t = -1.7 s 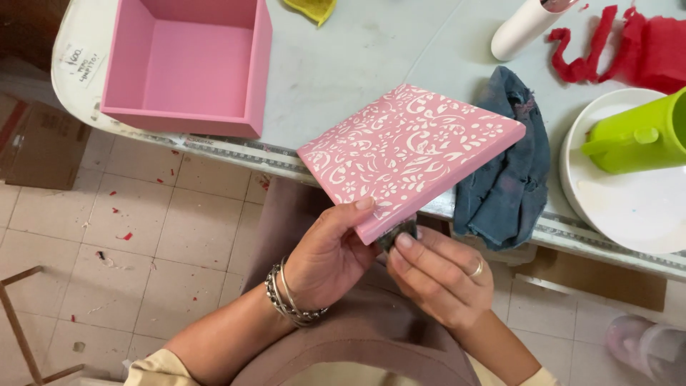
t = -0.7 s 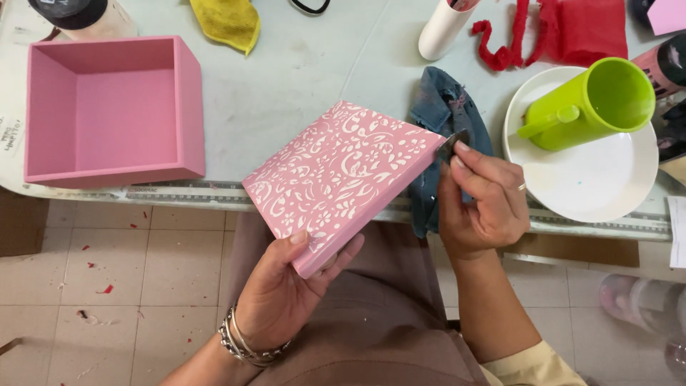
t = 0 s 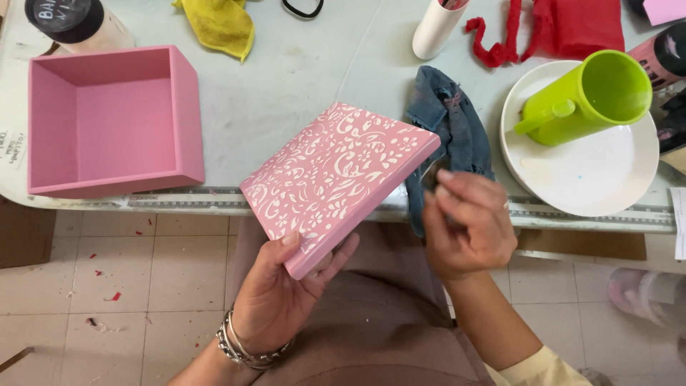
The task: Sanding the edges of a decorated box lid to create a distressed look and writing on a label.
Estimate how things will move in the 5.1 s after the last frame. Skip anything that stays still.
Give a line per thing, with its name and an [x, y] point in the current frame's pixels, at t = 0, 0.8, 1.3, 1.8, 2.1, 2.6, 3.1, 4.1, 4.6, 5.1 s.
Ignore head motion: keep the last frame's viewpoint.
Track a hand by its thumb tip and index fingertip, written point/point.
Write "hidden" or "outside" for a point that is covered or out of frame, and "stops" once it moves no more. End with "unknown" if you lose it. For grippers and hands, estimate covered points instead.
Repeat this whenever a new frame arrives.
pink box lid with white floral pattern: [334, 182] [335, 181] [336, 182] [336, 183] [335, 184] [302, 193] [298, 195] [326, 183] stops
small dark folded sandpaper piece: [434, 174] [393, 197] [404, 187] [440, 154] [414, 179] [438, 151] [412, 182] [286, 194] [302, 171] [294, 206]
left hand: [295, 236]/[317, 205] [298, 236]/[316, 207] [298, 236]/[314, 204] [296, 237]/[313, 223] [298, 238]/[316, 213] [297, 260]/[310, 247] [288, 253]/[293, 228] [304, 251]/[324, 233] [306, 251]/[328, 243] [307, 250]/[329, 241]
right hand: [429, 196]/[437, 200] [395, 213]/[402, 217] [400, 209]/[406, 210] [440, 171]/[444, 178] [425, 198]/[431, 200] [444, 167]/[462, 159] [422, 182]/[426, 177] [302, 212]/[292, 210] [312, 193]/[306, 191] [309, 210]/[300, 209]

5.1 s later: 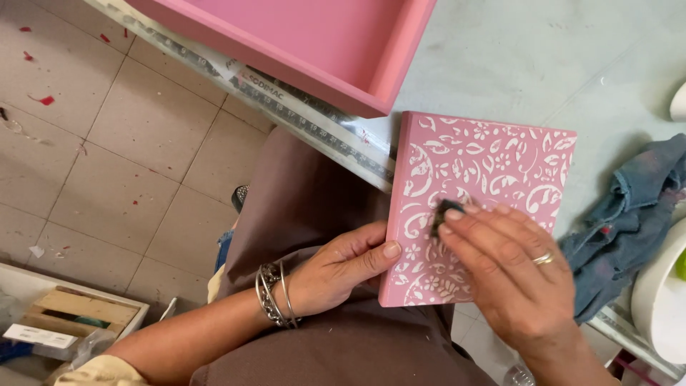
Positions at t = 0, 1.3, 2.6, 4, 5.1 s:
pink box lid with white floral pattern: [480, 207] [478, 211] [439, 204] [439, 147] [406, 189]
small dark folded sandpaper piece: [445, 216] [449, 166] [526, 208] outside [581, 316]
left hand: [395, 250]/[415, 252] [399, 248]/[419, 251] [360, 240]/[386, 231] [345, 188]/[365, 184] [347, 237]/[358, 196]
right hand: [464, 245]/[447, 225] [461, 194]/[449, 177] [534, 224]/[520, 218] outside [580, 332]/[582, 324]

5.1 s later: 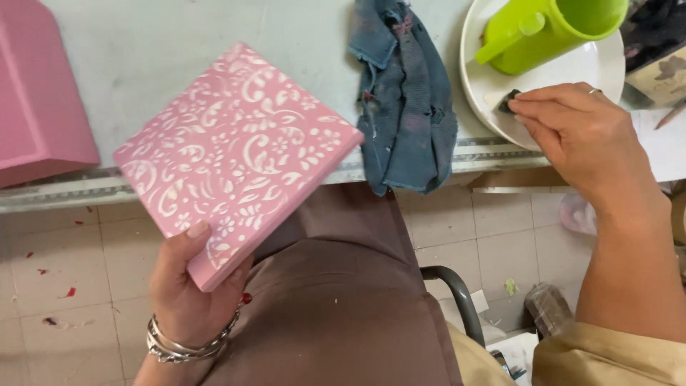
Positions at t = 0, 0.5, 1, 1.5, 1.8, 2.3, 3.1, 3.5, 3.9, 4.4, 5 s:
pink box lid with white floral pattern: [236, 159] [261, 173] [261, 182] [261, 181] [260, 180] [271, 190] [276, 188] [266, 175] stops
small dark folded sandpaper piece: [509, 103] [393, 191] [313, 239] [296, 259] [365, 179] [356, 206] [416, 179] [407, 167] [418, 157] [397, 165] [400, 156]
left hand: [212, 229]/[220, 195] [239, 238]/[247, 255] [246, 236]/[246, 238] [246, 235]/[249, 237] [245, 237]/[242, 250] [245, 237]/[247, 250] [250, 246]/[254, 233] [242, 240]/[251, 231] [243, 245]/[244, 261] [244, 243]/[260, 225] [244, 243]/[261, 220]
right hand: [524, 115]/[516, 108] [401, 201]/[406, 202] [309, 246]/[311, 255] [286, 274]/[287, 274] [368, 185]/[363, 190] [355, 212]/[354, 223] [426, 194]/[433, 181] [407, 179]/[422, 160] [417, 168]/[427, 157] [395, 177]/[401, 178] [400, 170]/[403, 169]

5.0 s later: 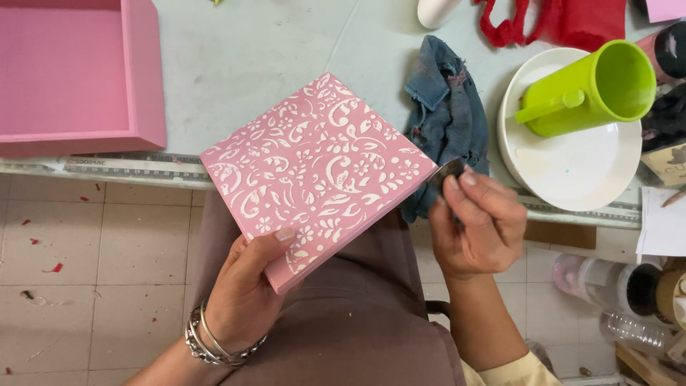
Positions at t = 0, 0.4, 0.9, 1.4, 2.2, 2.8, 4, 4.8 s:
pink box lid with white floral pattern: [315, 177] [315, 175] [313, 174] [301, 178] [309, 180] [225, 186] [293, 217] [319, 186]
small dark folded sandpaper piece: [447, 174] [451, 171] [441, 195] [362, 246] [376, 286] [442, 229] [334, 31] [336, 277]
left hand: [287, 233]/[303, 215] [289, 233]/[304, 220] [288, 227]/[297, 220] [284, 225]/[293, 230] [300, 237]/[294, 239] [245, 304]/[238, 262] [251, 324]/[261, 291] [296, 251]/[296, 228]
right hand: [443, 187]/[448, 185] [445, 189]/[451, 186] [443, 195]/[453, 190] [365, 241]/[372, 240] [377, 288]/[386, 289] [440, 250]/[464, 223] [348, 33]/[349, 28] [330, 296]/[337, 300]

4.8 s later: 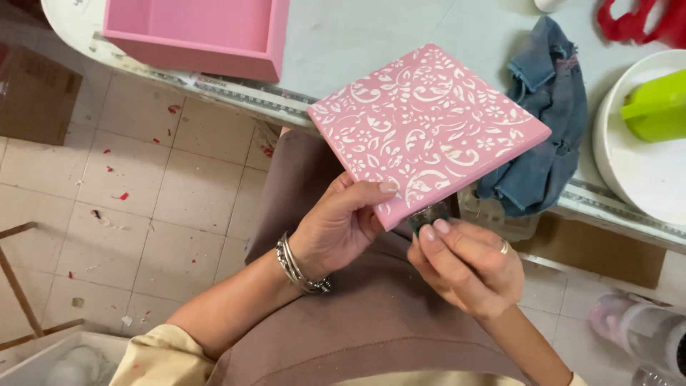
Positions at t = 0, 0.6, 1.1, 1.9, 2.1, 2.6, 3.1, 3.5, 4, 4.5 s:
small dark folded sandpaper piece: [429, 218] [404, 221] [445, 201] [526, 147] [574, 129] [549, 131] [500, 161] [514, 144] [424, 222] [552, 138]
left hand: [393, 190]/[392, 171] [393, 187]/[393, 169] [401, 176]/[396, 167] [392, 176]/[392, 168] [380, 190]/[390, 162] [386, 184]/[391, 154] [388, 185]/[391, 153] [394, 184]/[395, 156] [402, 185]/[399, 169] [394, 184]/[400, 162]
right hand: [418, 236]/[429, 236] [395, 239]/[401, 233] [432, 218]/[435, 214] [517, 158]/[521, 155] [578, 139]/[584, 131] [547, 144]/[557, 130] [503, 171]/[517, 160] [512, 157]/[523, 147] [425, 236]/[433, 222] [548, 146]/[562, 135]

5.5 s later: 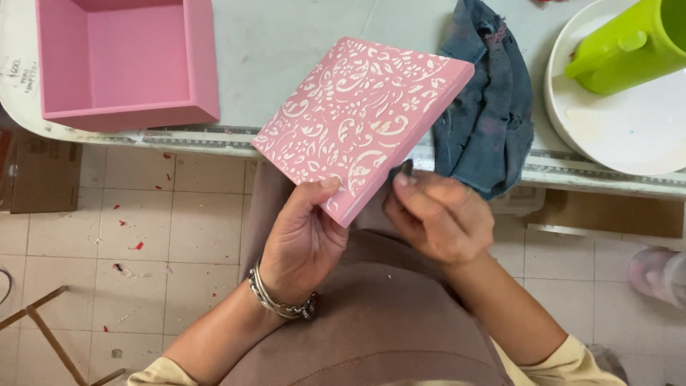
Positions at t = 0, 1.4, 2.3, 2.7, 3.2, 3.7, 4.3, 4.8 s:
pink box lid with white floral pattern: [359, 123] [361, 118] [369, 124] [366, 123] [330, 116] [338, 124] [352, 138] [340, 131]
small dark folded sandpaper piece: [402, 172] [599, 126] [382, 206] [356, 230] [456, 186] [450, 225] [471, 212] [443, 200]
left hand: [333, 172]/[342, 160] [322, 178]/[324, 151] [331, 176]/[342, 169] [332, 178]/[340, 168] [367, 173]/[359, 157] [361, 215]/[360, 190] [305, 195]/[319, 184] [322, 201]/[328, 186]
right hand: [392, 179]/[397, 182] [593, 131]/[594, 127] [386, 215]/[388, 210] [360, 256]/[360, 243] [472, 191]/[479, 184] [458, 238]/[473, 237] [466, 228]/[478, 216] [442, 217]/[450, 214]

